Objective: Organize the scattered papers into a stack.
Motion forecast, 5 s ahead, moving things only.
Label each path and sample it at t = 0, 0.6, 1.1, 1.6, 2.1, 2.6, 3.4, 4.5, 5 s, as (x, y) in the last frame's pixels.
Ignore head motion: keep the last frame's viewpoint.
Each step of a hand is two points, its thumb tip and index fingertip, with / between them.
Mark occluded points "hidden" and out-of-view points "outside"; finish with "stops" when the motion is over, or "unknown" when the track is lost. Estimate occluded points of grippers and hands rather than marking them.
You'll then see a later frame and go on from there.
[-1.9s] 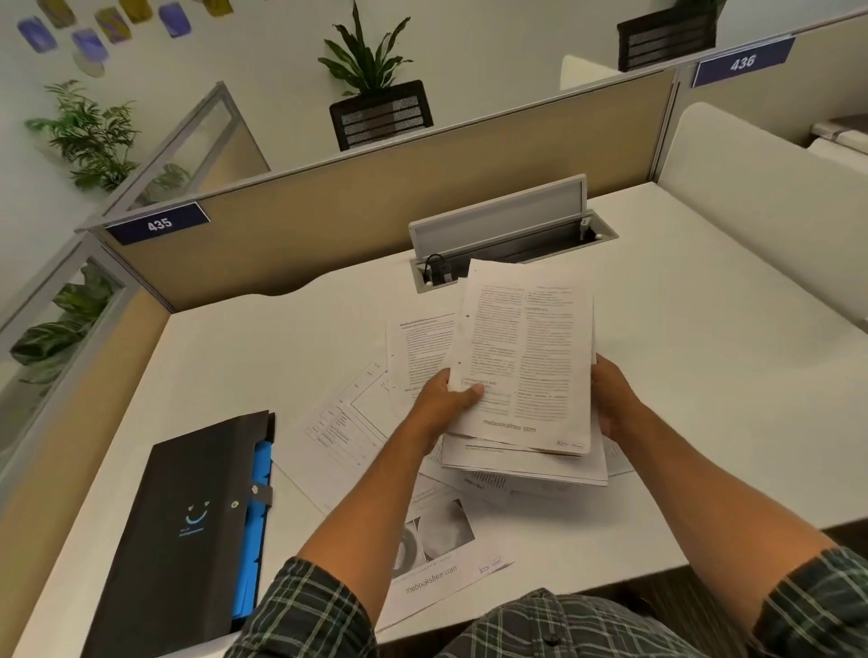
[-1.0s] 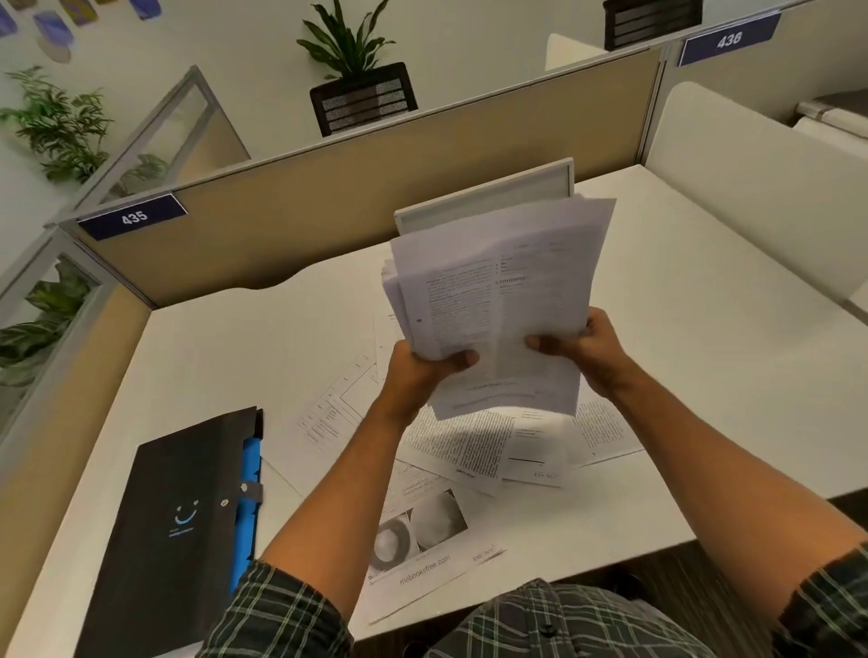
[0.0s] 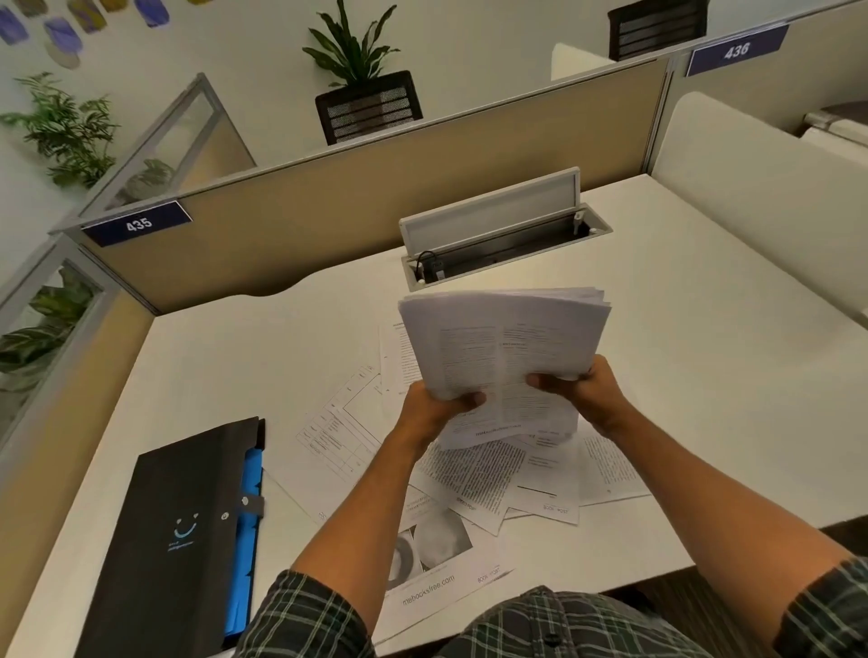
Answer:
stack of printed papers: (505, 364) (595, 339) (593, 332) (597, 333) (514, 348) (495, 351) (491, 369) (437, 414) (443, 422)
sheet with dense text blocks: (475, 464) (475, 464) (485, 414) (404, 315) (509, 345) (492, 349) (493, 377) (438, 414) (447, 419)
text sheet with ruled header and footer: (549, 478) (549, 478) (549, 478) (549, 478) (549, 478) (549, 478) (549, 478) (549, 478) (532, 432)
left hand: (485, 392)/(470, 371) (454, 443)/(407, 414) (440, 418)/(429, 417) (373, 365)/(370, 365) (445, 363)/(438, 370) (460, 372)/(454, 372) (467, 405)/(459, 373) (414, 428)/(403, 426) (417, 438)/(402, 433)
right hand: (531, 379)/(534, 354) (599, 360)/(608, 354) (596, 353)/(607, 348) (601, 353)/(613, 346) (545, 364)/(545, 354) (532, 352)/(527, 358) (519, 387)/(517, 357) (535, 421)/(587, 373) (547, 416)/(611, 377)

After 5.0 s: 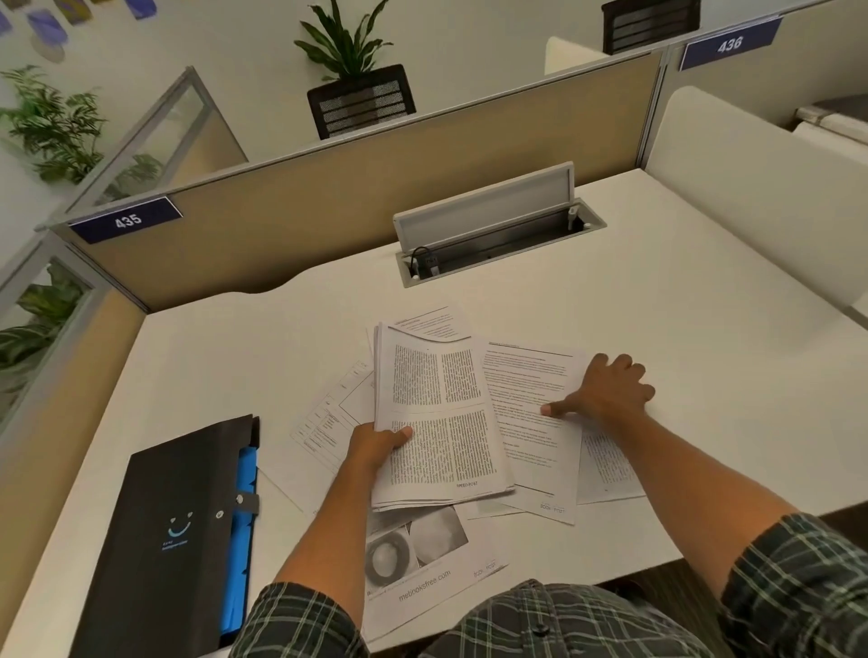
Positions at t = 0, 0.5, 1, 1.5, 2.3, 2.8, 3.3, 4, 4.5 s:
stack of printed papers: (438, 418) (439, 416) (426, 405) (395, 380) (442, 378) (445, 378) (444, 387) (445, 392) (447, 380)
sheet with dense text blocks: (441, 415) (442, 413) (429, 401) (396, 377) (405, 350) (400, 350) (405, 361) (396, 355) (392, 348)
text sheet with ruled header and footer: (526, 427) (525, 433) (522, 414) (551, 291) (503, 436) (505, 429) (510, 388) (495, 421) (481, 370)
sheet with sparse two-column text: (608, 464) (610, 452) (616, 418) (630, 373) (610, 412) (612, 406) (616, 368) (590, 375) (568, 310)
left hand: (412, 434)/(398, 430) (414, 433)/(401, 430) (402, 421)/(391, 420) (378, 397)/(364, 397) (426, 388)/(422, 382) (426, 389)/(425, 386) (430, 399)/(429, 390) (425, 401)/(429, 404) (422, 409)/(430, 414)
right hand: (542, 411)/(605, 371) (556, 393)/(578, 380) (572, 322)/(578, 323) (622, 261)/(625, 255) (544, 294)/(551, 307) (543, 286)/(560, 293) (619, 254)/(612, 261) (580, 343)/(586, 344) (611, 257)/(604, 266)

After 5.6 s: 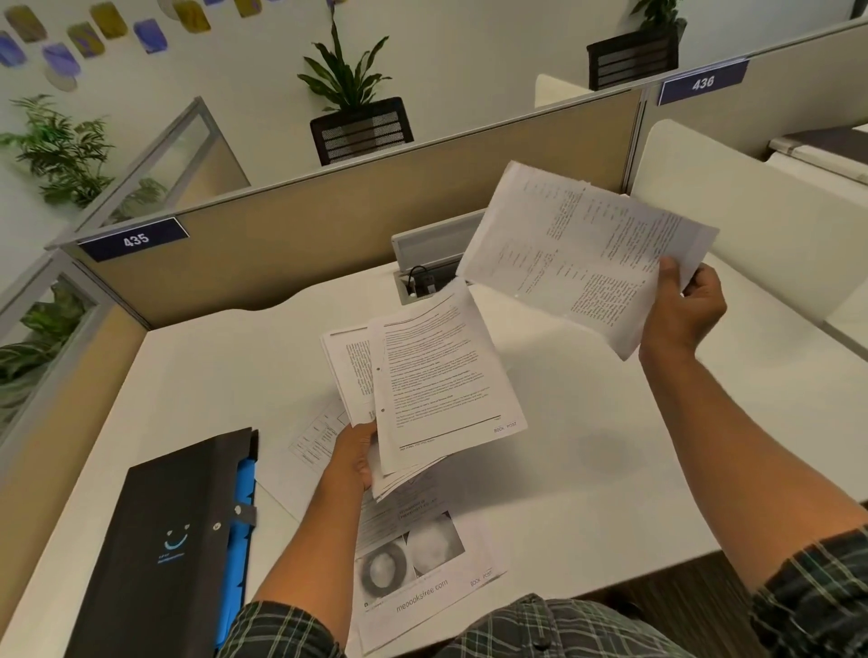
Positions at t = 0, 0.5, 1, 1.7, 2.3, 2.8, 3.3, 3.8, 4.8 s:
stack of printed papers: (420, 391) (434, 399) (427, 382) (470, 386) (476, 368) (483, 354) (500, 369) (527, 425) (543, 396)
sheet with dense text blocks: (357, 369) (371, 359) (362, 344) hidden hidden hidden hidden hidden hidden
text sheet with ruled header and footer: (442, 377) (461, 391) (431, 406) hidden hidden hidden hidden hidden hidden
sheet with sparse two-column text: (586, 255) (517, 298) (471, 341) (486, 385) (481, 352) (487, 355) (500, 378) (517, 385) (544, 396)
left hand: (389, 421)/(394, 423) (405, 414)/(412, 414) (410, 401)/(412, 403) (428, 407)/(431, 413) (436, 399)/(438, 396) (412, 350)/(451, 355) (471, 393)/(447, 359) (443, 402)/(454, 404) (442, 433)/(419, 406)
right hand: (673, 255)/(671, 265) (602, 270)/(604, 277) (531, 348)/(553, 322) (518, 362)/(514, 365) (505, 363)/(519, 329) (510, 338)/(514, 328) (530, 366)/(528, 322) (548, 410)/(561, 406) (563, 400)/(567, 390)

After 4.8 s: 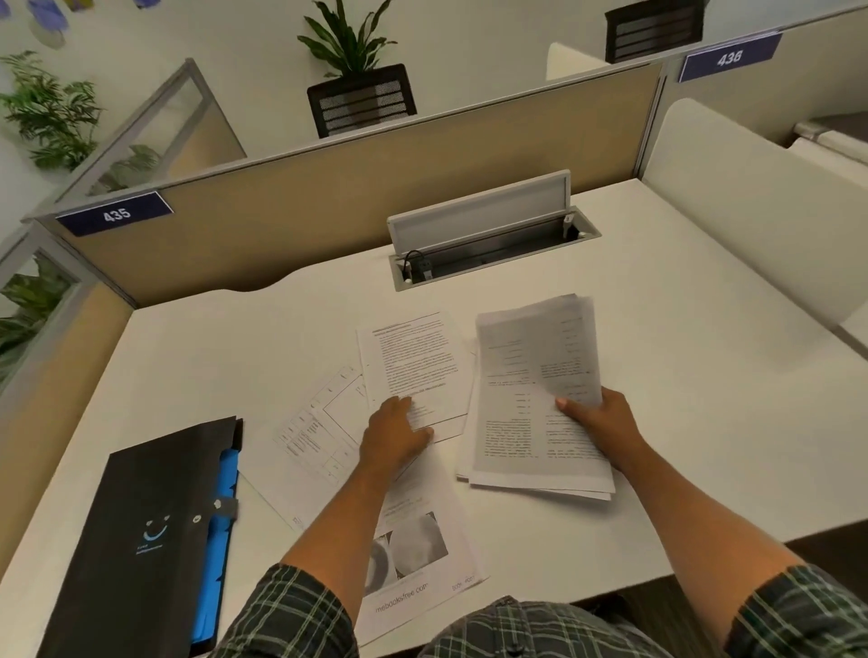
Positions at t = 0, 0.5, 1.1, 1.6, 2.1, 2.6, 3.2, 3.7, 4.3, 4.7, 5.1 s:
stack of printed papers: (537, 396) (543, 395) (544, 394) (543, 393) (546, 391) (536, 390) (508, 402) (533, 411) (535, 409) (530, 405) (512, 398)
sheet with sparse two-column text: (538, 396) (543, 395) (544, 394) (543, 393) (546, 391) (568, 369) hidden hidden hidden hidden hidden
hole-punched text sheet: (415, 369) (415, 369) (408, 359) (411, 357) (390, 328) (469, 366) (494, 408) (525, 414) (523, 407) (519, 406) (536, 411)
sheet with black border: (350, 410) (350, 410) (350, 410) (350, 410) (350, 410) (350, 410) (350, 410) (350, 410) (410, 394) (391, 316) (474, 366)
left hand: (431, 429)/(408, 400) (434, 429)/(409, 389) (424, 411)/(406, 388) (426, 407)/(367, 397) (362, 371)/(358, 371) (427, 378)/(425, 380) (454, 416)/(451, 385) (380, 421)/(338, 403) (367, 391)/(347, 394) (342, 358)/(339, 358) (420, 384)/(416, 383)
right hand: (557, 402)/(562, 390) (562, 398)/(567, 389) (562, 398)/(567, 389) (562, 398)/(566, 387) (564, 397)/(569, 388) (543, 392)/(550, 382) (533, 367)/(521, 365) (552, 411)/(555, 387) (555, 406)/(558, 384) (546, 403)/(551, 379) (533, 391)/(535, 372)

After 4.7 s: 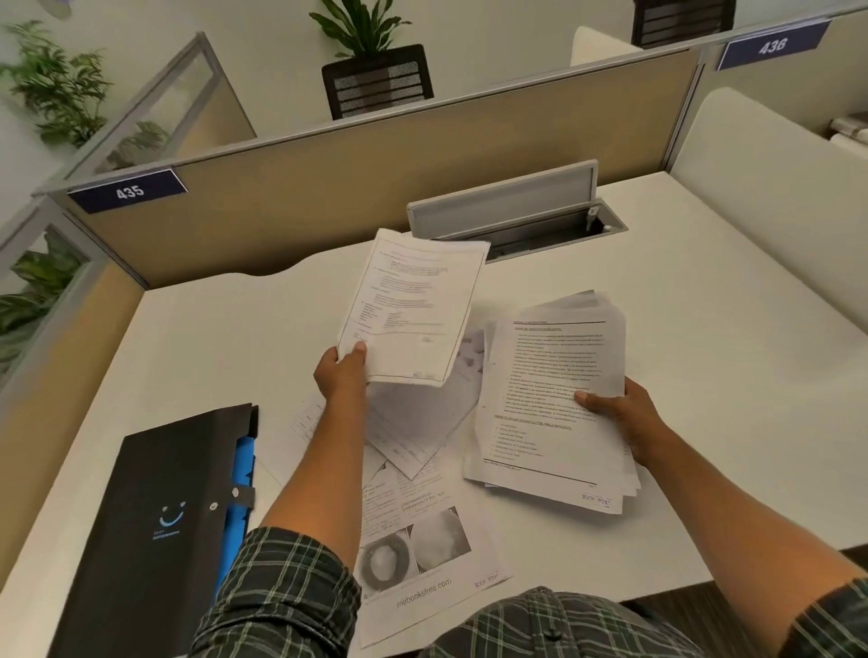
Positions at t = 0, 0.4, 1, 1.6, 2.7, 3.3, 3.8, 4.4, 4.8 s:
stack of printed papers: (556, 403) (537, 395) (519, 395) (530, 403) (547, 395) (533, 391) (533, 388) (539, 386) (557, 393)
hole-punched text sheet: (556, 406) (573, 408) (523, 497) (537, 509) (547, 498) (531, 491) hidden hidden hidden
sheet with black border: (414, 307) (511, 380) (516, 401) (515, 410) (526, 387) (518, 388) (579, 487) (578, 511) (529, 488)
worksheet with small pictures: (427, 414) (427, 414) (427, 414) (427, 414) (415, 349) (444, 276) (533, 339) (549, 341) (574, 345)
table of contents sheet: (294, 434) (294, 434) (294, 434) (294, 434) (343, 411) (374, 413) (470, 492) (466, 500) (385, 354)
left hand: (363, 348)/(358, 347) (443, 377)/(438, 376) (456, 399)/(455, 375) (366, 398)/(341, 381) (347, 364)/(334, 358) (387, 344)/(382, 334) (450, 394)/(453, 373) (442, 378)/(439, 376) (346, 322)/(357, 317)
right hand: (574, 402)/(579, 377) (560, 389)/(563, 369) (601, 341)/(556, 358) (562, 405)/(564, 373) (578, 399)/(584, 372) (562, 396)/(571, 367) (575, 379)/(566, 364) (571, 384)/(572, 359) (586, 385)/(589, 361)

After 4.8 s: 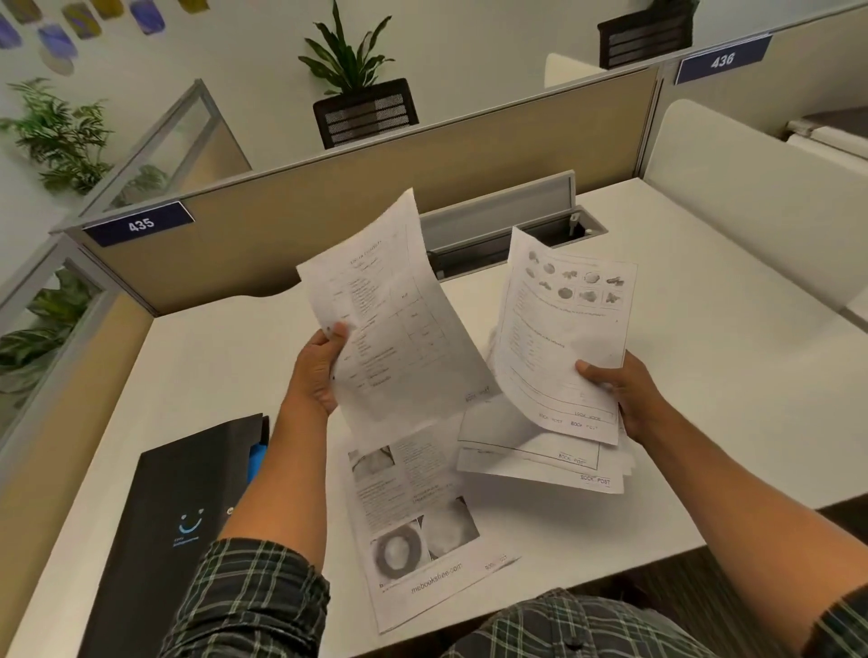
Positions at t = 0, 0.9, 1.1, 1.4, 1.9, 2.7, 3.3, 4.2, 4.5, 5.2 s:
stack of printed papers: (549, 380) (518, 380) (511, 381) (507, 320) (514, 359) (523, 364) (511, 372) (541, 389) (546, 391) (560, 384)
worksheet with small pictures: (563, 336) (552, 265) (548, 269) (597, 242) hidden hidden hidden hidden hidden hidden
table of contents sheet: (389, 326) (509, 360) (500, 362) (496, 318) (516, 365) (528, 385) (517, 370) (539, 388) (544, 391) (560, 387)
sheet with grayscale photos: (415, 516) (415, 516) (415, 516) (415, 516) (415, 516) (415, 516) (415, 516) (430, 519) (431, 521) (390, 421)
left hand: (350, 325)/(359, 321) (462, 343)/(465, 356) (464, 356)/(466, 347) (467, 319)/(457, 301) (476, 356)/(466, 325) (489, 367)/(482, 340) (480, 356)/(473, 352) (423, 461)/(379, 416) (417, 456)/(391, 435) (387, 334)/(389, 328)
right hand: (575, 370)/(577, 348) (548, 368)/(542, 349) (564, 332)/(534, 341) (539, 334)/(536, 304) (544, 357)/(543, 316) (547, 361)/(546, 325) (534, 362)/(528, 335) (558, 381)/(559, 350) (563, 382)/(565, 351) (575, 379)/(578, 350)

